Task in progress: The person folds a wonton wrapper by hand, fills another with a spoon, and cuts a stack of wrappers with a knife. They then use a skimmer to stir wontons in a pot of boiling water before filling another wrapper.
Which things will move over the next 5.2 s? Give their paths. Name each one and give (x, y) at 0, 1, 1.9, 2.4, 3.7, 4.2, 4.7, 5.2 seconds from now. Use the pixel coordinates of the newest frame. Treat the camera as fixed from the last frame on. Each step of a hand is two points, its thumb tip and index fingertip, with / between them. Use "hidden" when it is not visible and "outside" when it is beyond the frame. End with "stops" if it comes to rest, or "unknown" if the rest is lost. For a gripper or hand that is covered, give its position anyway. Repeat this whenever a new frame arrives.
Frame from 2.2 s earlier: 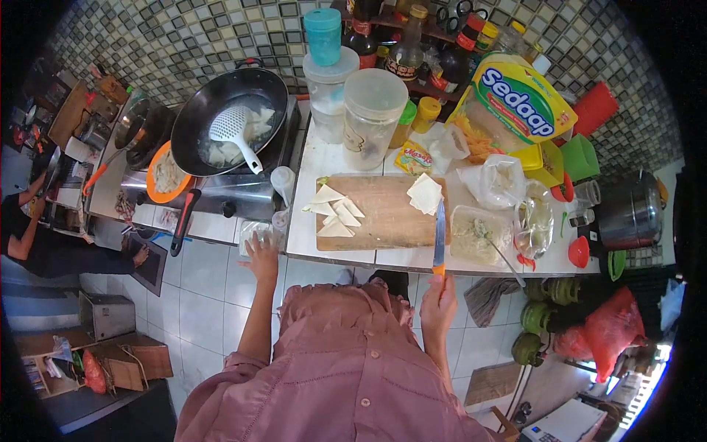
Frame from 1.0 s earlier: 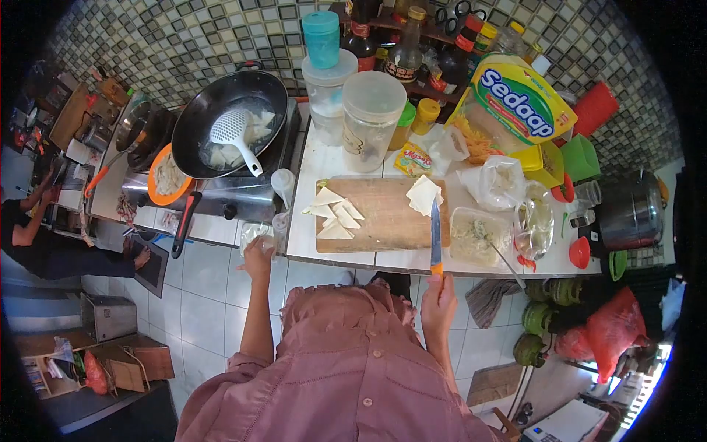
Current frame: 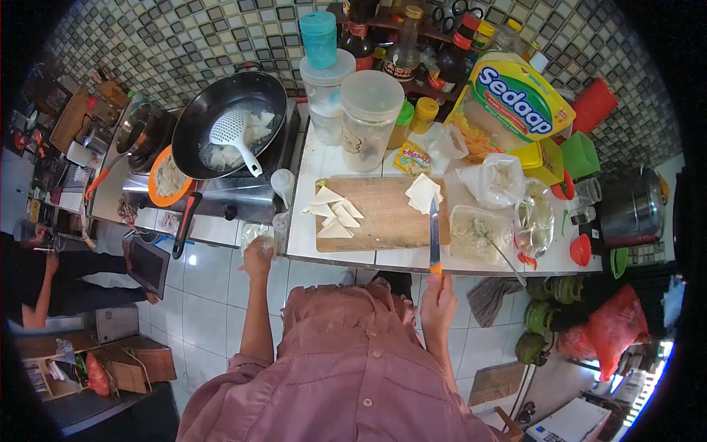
orange-handled knife: (434, 240) (438, 241) (426, 230) (412, 231) (448, 239) (443, 241) (444, 243) (413, 248)
wonton wrapper sheet: hidden hidden (263, 255) (273, 229) (399, 206) (399, 206) (399, 206) (390, 214)
left hand: (272, 250)/(265, 240) (270, 246)/(265, 243) (257, 250)/(252, 253) (259, 229)/(252, 232) (400, 251)/(403, 239) (404, 253)/(405, 242) (401, 249)/(401, 242) (369, 253)/(373, 241)
right hand: (435, 276)/(431, 285) (437, 276)/(433, 284) (429, 267)/(426, 273) (408, 257)/(415, 259) (441, 273)/(438, 276) (439, 275)/(435, 277) (438, 278)/(435, 281) (414, 282)/(419, 278)

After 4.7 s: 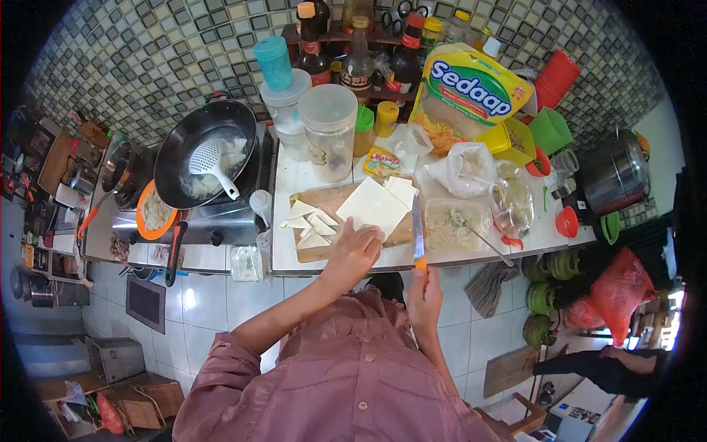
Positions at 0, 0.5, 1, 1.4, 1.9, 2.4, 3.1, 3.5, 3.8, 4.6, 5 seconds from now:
orange-handled knife: (419, 236) (390, 246) (378, 248) (377, 243) (375, 243) (374, 237) (373, 232) (370, 225) (368, 218) (367, 215) (375, 227)
wonton wrapper sheet: (372, 209) (364, 218) (367, 215) (367, 215) (367, 215) (367, 215) (367, 215) (367, 215) (367, 215) (366, 218) (362, 235)
left hand: (378, 248)/(377, 241) (346, 256)/(349, 244) (330, 229)/(321, 203) (362, 230)/(356, 205) (361, 232)/(357, 207) (360, 232)/(357, 207) (358, 226)/(353, 204) (358, 229)/(353, 206) (358, 230)/(353, 205) (361, 225)/(351, 198) (355, 219)/(348, 196)
right hand: (418, 272)/(416, 274) (395, 279)/(400, 274) (384, 282)/(389, 279) (383, 280)/(389, 280) (381, 276)/(389, 280) (380, 270)/(388, 272) (376, 263)/(387, 270) (374, 254)/(384, 259) (372, 247)/(383, 253) (372, 237)/(383, 242) (383, 252)/(395, 253)

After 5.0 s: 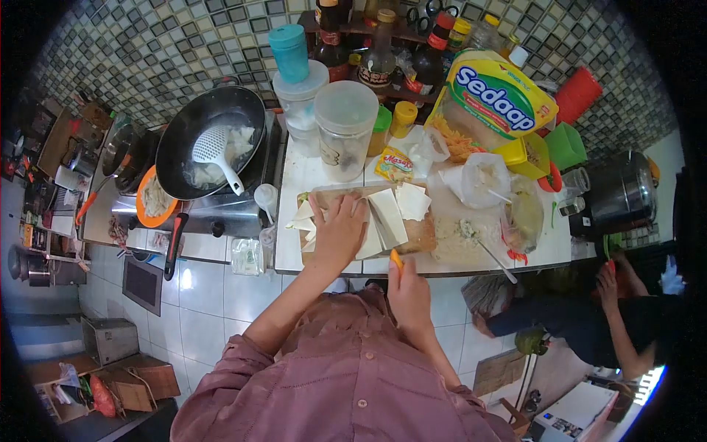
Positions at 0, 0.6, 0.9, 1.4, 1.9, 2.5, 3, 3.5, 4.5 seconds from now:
orange-handled knife: (386, 235) (407, 205) (406, 203) (415, 183) (440, 206) (456, 219) (397, 237) (390, 239) (388, 232)
wonton wrapper sheet: (370, 241) (365, 240) (359, 224) (361, 226) (377, 209) (399, 217) (379, 229) stops
wonton wrapper half strip: (389, 217) (389, 217) (389, 217) (387, 210) (423, 206) stops
left hand: (364, 225)/(360, 201) (363, 215)/(358, 208) (359, 210)/(352, 206) (361, 206)/(355, 209) (353, 201)/(348, 204) (394, 208)/(389, 205) (351, 233)/(346, 219) (369, 251)/(366, 229) (379, 244)/(375, 219)
right hand: (391, 263)/(404, 264) (402, 233)/(417, 227) (399, 235)/(412, 233) (401, 215)/(406, 218) (429, 229)/(437, 233) (443, 250)/(444, 252) (400, 271)/(404, 273) (392, 273)/(398, 273) (388, 269)/(397, 273)

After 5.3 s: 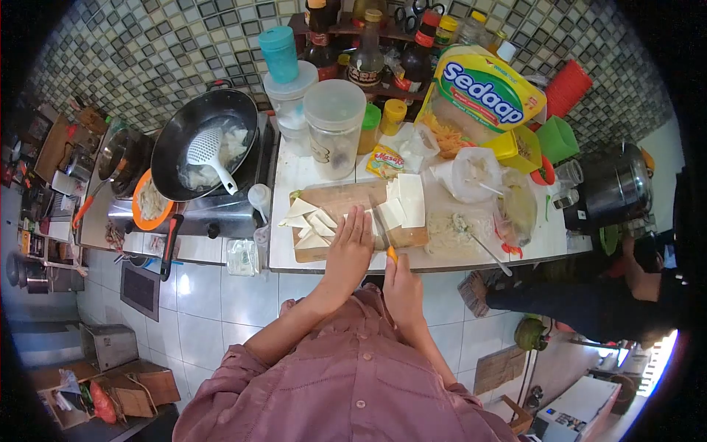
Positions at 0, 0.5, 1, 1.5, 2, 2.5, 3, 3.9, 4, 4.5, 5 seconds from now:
orange-handled knife: (382, 230) (403, 202) (406, 188) (416, 192) (417, 194) (416, 195) (414, 186) (424, 191) (423, 192) (434, 188) (479, 190)
wonton wrapper sheet: (376, 221) (376, 228) (376, 230) (376, 233) (378, 238) (376, 237) (355, 234) (363, 239) (366, 238) (363, 237) (399, 199)
wonton wrapper half strip: (412, 201) (412, 201) (412, 201) (412, 201) (412, 201) (412, 201) (412, 201) (412, 201) (412, 201) (412, 206) (454, 233)
small square wonton wrapper: (391, 214) (391, 214) (389, 218) (396, 221) (400, 225) (399, 224) (393, 221) (409, 218) (409, 218) (410, 218) hidden
left hand: (370, 240)/(365, 216) (372, 239)/(369, 207) (375, 244)/(364, 215) (374, 242)/(360, 215) (378, 247)/(374, 228) (381, 247)/(376, 228) (349, 193)/(364, 213) (353, 199)/(369, 210) (359, 201)/(367, 208) (360, 221)/(363, 204) (392, 204)/(382, 183)
right hand: (389, 260)/(396, 263) (398, 226)/(415, 217) (399, 220)/(410, 218) (407, 222)/(414, 226) (408, 227)/(415, 231) (406, 226)/(412, 230) (399, 225)/(406, 229) (412, 219)/(432, 217) (410, 218)/(431, 219) (419, 214)/(426, 215) (457, 224)/(461, 228)

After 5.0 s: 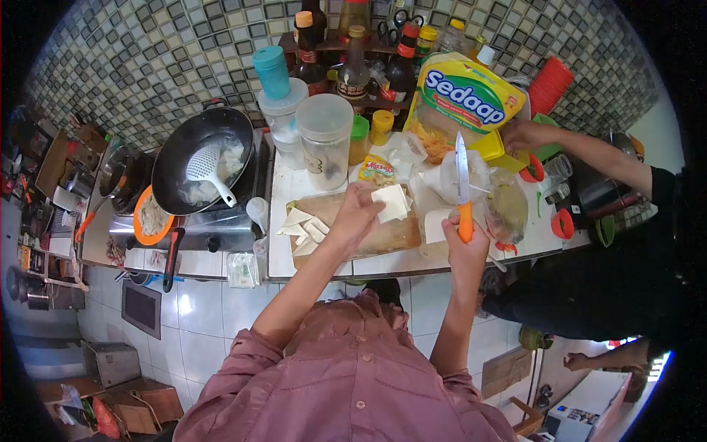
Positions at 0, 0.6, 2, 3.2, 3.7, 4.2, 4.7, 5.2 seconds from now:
orange-handled knife: (464, 188) (382, 219) (391, 234) (380, 245) (379, 247) (374, 236) (394, 266) (411, 250)
wonton wrapper half strip: (439, 224) (377, 254) (379, 232) stops
left hand: (383, 207)/(373, 189) (376, 252)/(384, 238) (369, 247)/(363, 221) (370, 249)/(363, 221) (370, 247)/(363, 221) (369, 247)/(363, 222) (369, 255)/(367, 225) (372, 253)/(370, 234)
right hand: (445, 222)/(450, 225) (397, 256)/(402, 255) (395, 262)/(399, 270) (383, 274)/(391, 278) (384, 274)/(390, 277) (377, 263)/(386, 268) (397, 294)/(402, 297) (416, 278)/(416, 286)

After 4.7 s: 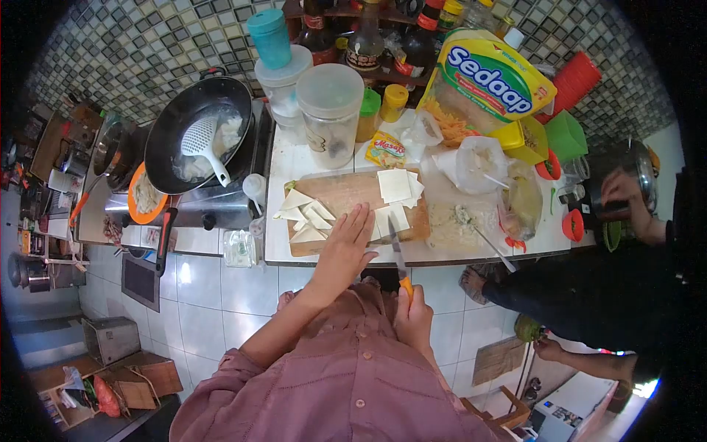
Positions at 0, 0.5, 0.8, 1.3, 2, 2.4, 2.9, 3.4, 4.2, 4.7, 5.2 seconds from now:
orange-handled knife: (399, 257) (418, 242) (436, 235) (447, 212) (432, 194) (356, 189) (357, 192) (357, 192) (357, 192) (357, 192) hidden
white plastic skimmer: (204, 144) (204, 144) (204, 144) (204, 144) (204, 144) (204, 144) (204, 144) (184, 129) (214, 115) (218, 134) (202, 142)
bunch of boiled wontons: (211, 148) (211, 148) (211, 148) (211, 148) (211, 148) (211, 148) (211, 148) (196, 155) (189, 160) (189, 160) (176, 151)
left hand: (373, 247)/(373, 214) (376, 245)/(376, 224) (375, 228)/(377, 210) (400, 233)/(392, 209) (387, 208)/(380, 206) (268, 298)/(282, 304) (143, 270)/(135, 266) (162, 249)/(169, 261) (160, 251)/(167, 265) stops
right hand: (400, 290)/(406, 293) (422, 276)/(421, 283) (439, 268)/(436, 276) (459, 245)/(458, 254) (452, 231)/(448, 230) (384, 220)/(383, 199) (214, 189)/(221, 165) (198, 136)/(200, 134) (207, 98)/(221, 87) (219, 114)/(232, 114) (213, 145)/(225, 160)

